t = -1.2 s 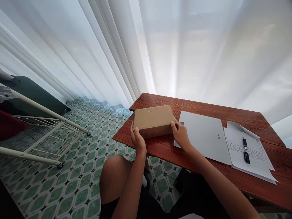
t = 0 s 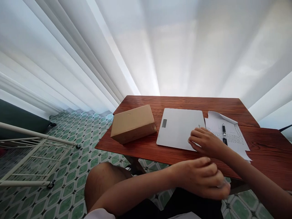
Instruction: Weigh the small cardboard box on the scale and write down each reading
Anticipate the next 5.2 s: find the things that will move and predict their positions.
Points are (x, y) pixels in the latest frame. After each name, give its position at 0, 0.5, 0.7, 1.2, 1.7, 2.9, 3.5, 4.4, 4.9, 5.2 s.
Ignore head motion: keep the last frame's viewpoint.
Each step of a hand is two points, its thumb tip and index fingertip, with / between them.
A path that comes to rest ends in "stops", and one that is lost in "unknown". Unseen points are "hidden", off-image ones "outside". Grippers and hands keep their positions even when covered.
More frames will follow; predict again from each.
black pen: (224, 134) (224, 134) (224, 134) (223, 136) (223, 130) (236, 141) (234, 141) stops
left hand: (220, 188)/(225, 183) (242, 187)/(238, 185) (249, 184)/(247, 184) (248, 181)/(249, 179) (248, 177)/(248, 176) (243, 169)/(245, 165) (238, 167)/(237, 162) stops
right hand: (191, 139)/(192, 144) (218, 135)/(224, 140) (227, 130)/(228, 134) (223, 131)/(222, 132) (228, 132)/(221, 128) (214, 136)/(218, 140) stops

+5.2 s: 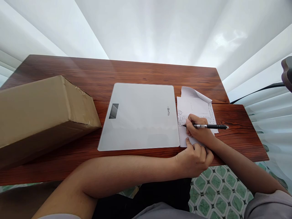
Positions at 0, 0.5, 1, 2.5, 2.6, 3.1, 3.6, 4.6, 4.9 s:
small cardboard box: (40, 119) (40, 119) (40, 119) (40, 119) (40, 119) (40, 119) (40, 119) (50, 117) (46, 119)
black pen: (206, 126) (207, 125) (223, 119) (193, 107) stops
left hand: (205, 159)/(204, 149) (205, 160)/(205, 149) (205, 159)/(206, 148) (184, 170)/(186, 161) (167, 169)/(169, 160) outside outside outside outside
right hand: (186, 121)/(191, 127) (186, 121)/(191, 127) (200, 109)/(199, 117) (212, 101)/(202, 104) (213, 101)/(202, 104) (211, 102)/(204, 105) (209, 103)/(210, 104) (76, 109)/(83, 91) (58, 120)/(70, 101)

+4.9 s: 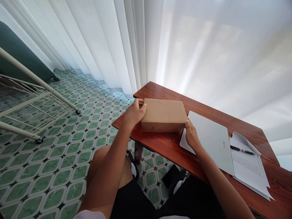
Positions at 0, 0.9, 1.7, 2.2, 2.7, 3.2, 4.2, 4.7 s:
small cardboard box: (164, 115) (163, 115) (164, 110) (173, 107) (193, 111) (212, 118) (224, 129) (223, 131)
left hand: (145, 105)/(144, 102) (147, 106)/(146, 102) (141, 102)/(145, 96) (148, 101)/(151, 94) (170, 110)/(170, 96) (194, 121)/(192, 103) (200, 127)/(200, 119) (202, 128)/(200, 122)

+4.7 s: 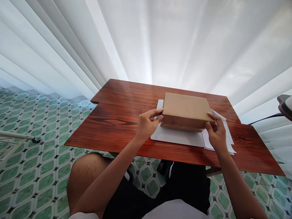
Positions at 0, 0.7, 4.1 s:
right hand: (206, 122)/(207, 114) (206, 124)/(208, 115) (151, 168)/(159, 164)

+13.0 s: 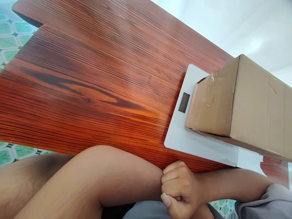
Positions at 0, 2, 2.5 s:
right hand: (163, 200)/(178, 199) (157, 193)/(173, 193) (154, 190)/(170, 190)

